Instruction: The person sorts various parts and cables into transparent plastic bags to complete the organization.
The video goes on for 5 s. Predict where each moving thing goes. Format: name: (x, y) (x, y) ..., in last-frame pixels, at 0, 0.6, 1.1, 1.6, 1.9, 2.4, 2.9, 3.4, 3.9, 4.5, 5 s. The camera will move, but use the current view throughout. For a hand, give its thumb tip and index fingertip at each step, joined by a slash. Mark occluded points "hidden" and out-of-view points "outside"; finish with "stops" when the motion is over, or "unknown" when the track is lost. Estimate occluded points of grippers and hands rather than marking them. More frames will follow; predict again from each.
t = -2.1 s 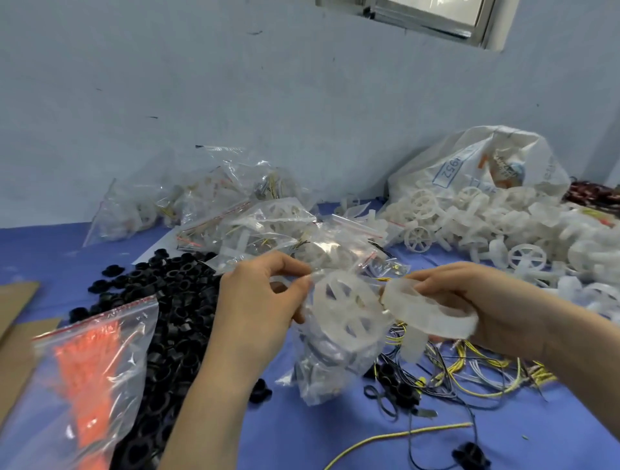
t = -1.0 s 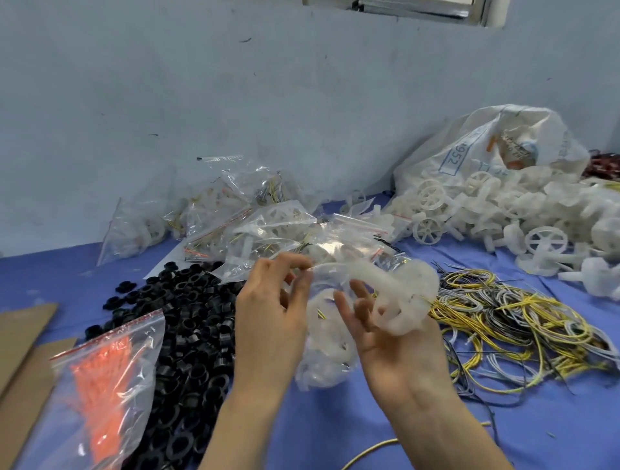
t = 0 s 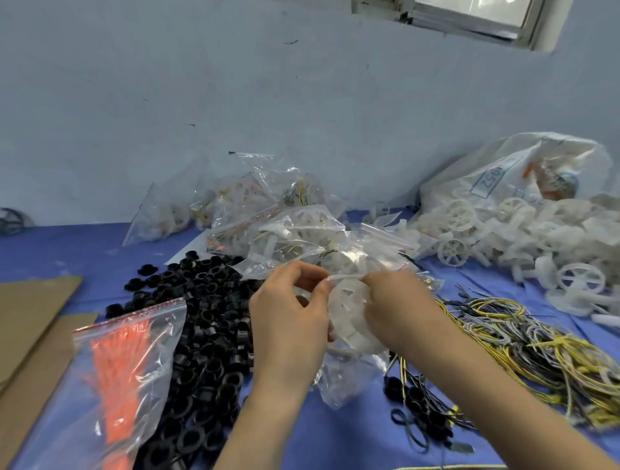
clear zip bag with parts: (344, 363) (344, 334) (330, 326) (325, 357) (328, 365) (358, 375) (348, 364) (342, 354) (351, 365) (352, 381) (350, 386)
white plastic spoked wheel: (354, 315) (346, 311) (335, 326) (319, 365) (322, 372) (359, 393) (349, 383) (334, 371) (343, 384) (346, 396) (345, 400)
left hand: (326, 276)/(331, 281) (301, 272)/(310, 267) (339, 284)/(325, 291) (298, 318)/(287, 326) (288, 328)/(287, 346) (286, 309)/(294, 299) (280, 284)/(271, 289) (332, 290)/(338, 285) (326, 288)/(341, 244) (317, 298)/(314, 306) (316, 303)/(317, 311)
right hand: (373, 292)/(358, 288) (338, 256)/(354, 274) (344, 263)/(359, 265) (390, 266)/(366, 264) (372, 310)/(363, 307) (429, 281)/(424, 282) (419, 280)/(418, 257) (399, 279)/(395, 266) (377, 295)/(370, 279) (331, 304)/(327, 298) (327, 306)/(324, 304)

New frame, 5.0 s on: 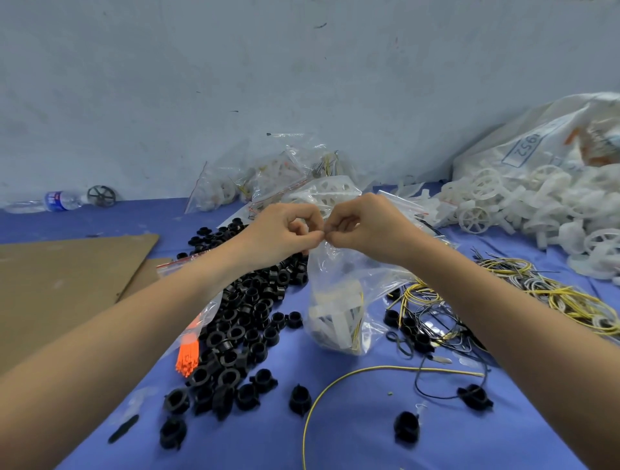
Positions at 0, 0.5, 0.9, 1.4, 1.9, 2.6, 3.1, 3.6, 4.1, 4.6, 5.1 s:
clear zip bag with parts: (341, 294) (339, 293) (338, 293) (339, 298) (341, 299) (347, 291) (324, 294) (338, 125) (313, 167) stops
white plastic spoked wheel: (337, 302) (334, 303) (332, 303) (331, 305) (331, 306) (345, 305) (328, 314) hidden hidden hidden hidden
clear bag with red zip: (194, 320) (194, 320) (194, 320) (194, 320) (194, 320) (194, 320) (194, 320) (180, 235) (364, 352) (337, 352) (324, 354)
left hand: (319, 237)/(318, 240) (322, 238)/(314, 243) (313, 239)/(300, 241) (329, 249)/(318, 251) (327, 249)/(314, 254) (303, 238)/(276, 248) (195, 361)/(217, 285) (190, 255)/(200, 248) (294, 297)/(299, 261) (260, 294)/(264, 292) (247, 290)/(248, 315)
right hand: (327, 239)/(324, 236) (330, 240)/(334, 240) (332, 243)/(333, 242) (337, 246)/(342, 246) (347, 248)/(360, 251) (379, 238)/(427, 237) (329, 295)/(328, 294) (347, 124)/(355, 159) (337, 287)/(324, 292) (345, 272)/(330, 278) (334, 284)/(324, 274)

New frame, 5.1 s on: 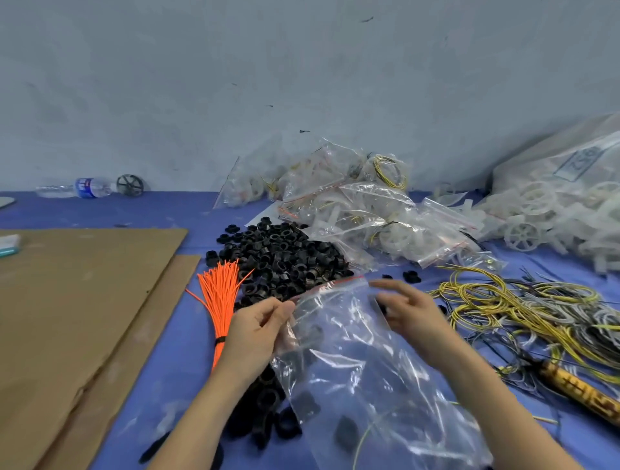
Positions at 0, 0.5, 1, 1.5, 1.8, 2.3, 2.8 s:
clear bag with red zip: (368, 378) (362, 396) (364, 394) (367, 348) (358, 337) (292, 286) (295, 270)
filled red-zip parts bag: (431, 235) (431, 235) (431, 235) (420, 219) (406, 205) (408, 226) (377, 161)
left hand: (290, 301)/(290, 329) (324, 317)/(331, 344) (326, 323)/(324, 340) (300, 300)/(304, 311) (299, 302)/(306, 305) (246, 282)/(253, 284) (277, 291)/(281, 298)
right hand: (380, 299)/(369, 288) (350, 336)/(338, 339) (377, 261)/(377, 273) (447, 199)/(450, 201) (467, 163)/(462, 165) (442, 160)/(428, 161) (354, 268)/(359, 248)

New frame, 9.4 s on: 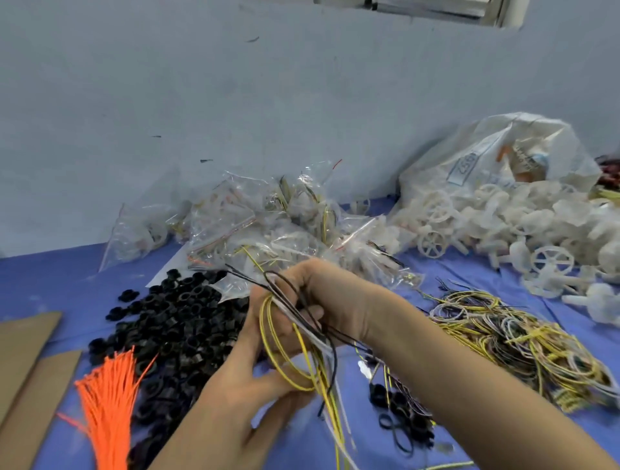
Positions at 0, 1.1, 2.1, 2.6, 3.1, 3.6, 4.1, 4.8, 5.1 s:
clear bag with red zip: (291, 388) (260, 324) hidden hidden (376, 284) (336, 406) (308, 406) (293, 381) (310, 389)
bunch of yellow, black and white wires: (300, 339) (273, 347) hidden hidden (385, 311) (339, 439) outside (275, 456) (301, 469)
white plastic spoked wheel: hidden hidden hidden (418, 248) (437, 236) (337, 262) (312, 444) (297, 429) (325, 437)
white plastic spoked wheel: hidden hidden hidden hidden (449, 256) (443, 275) (389, 218) (298, 377) (324, 380)
left hand: (314, 374)/(321, 348) (240, 303)/(231, 321) unknown
right hand: (274, 320)/(286, 324) (289, 253)/(273, 246) (426, 243)/(415, 219) (426, 231)/(424, 224) (448, 224)/(445, 222) (398, 249)/(368, 245) (360, 197)/(345, 205) (350, 312)/(353, 309) (375, 296)/(368, 287)

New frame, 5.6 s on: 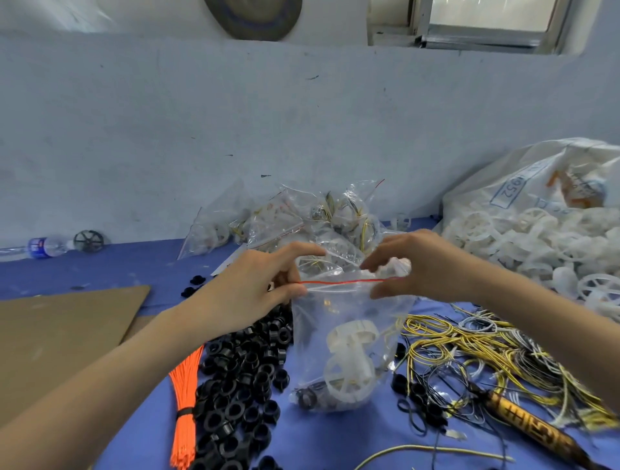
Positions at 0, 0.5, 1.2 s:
left hand: (307, 286)/(329, 248) (321, 284)/(316, 291) (306, 282)/(299, 292)
right hand: (364, 291)/(357, 273) (328, 286)/(328, 286) (359, 283)/(362, 283)

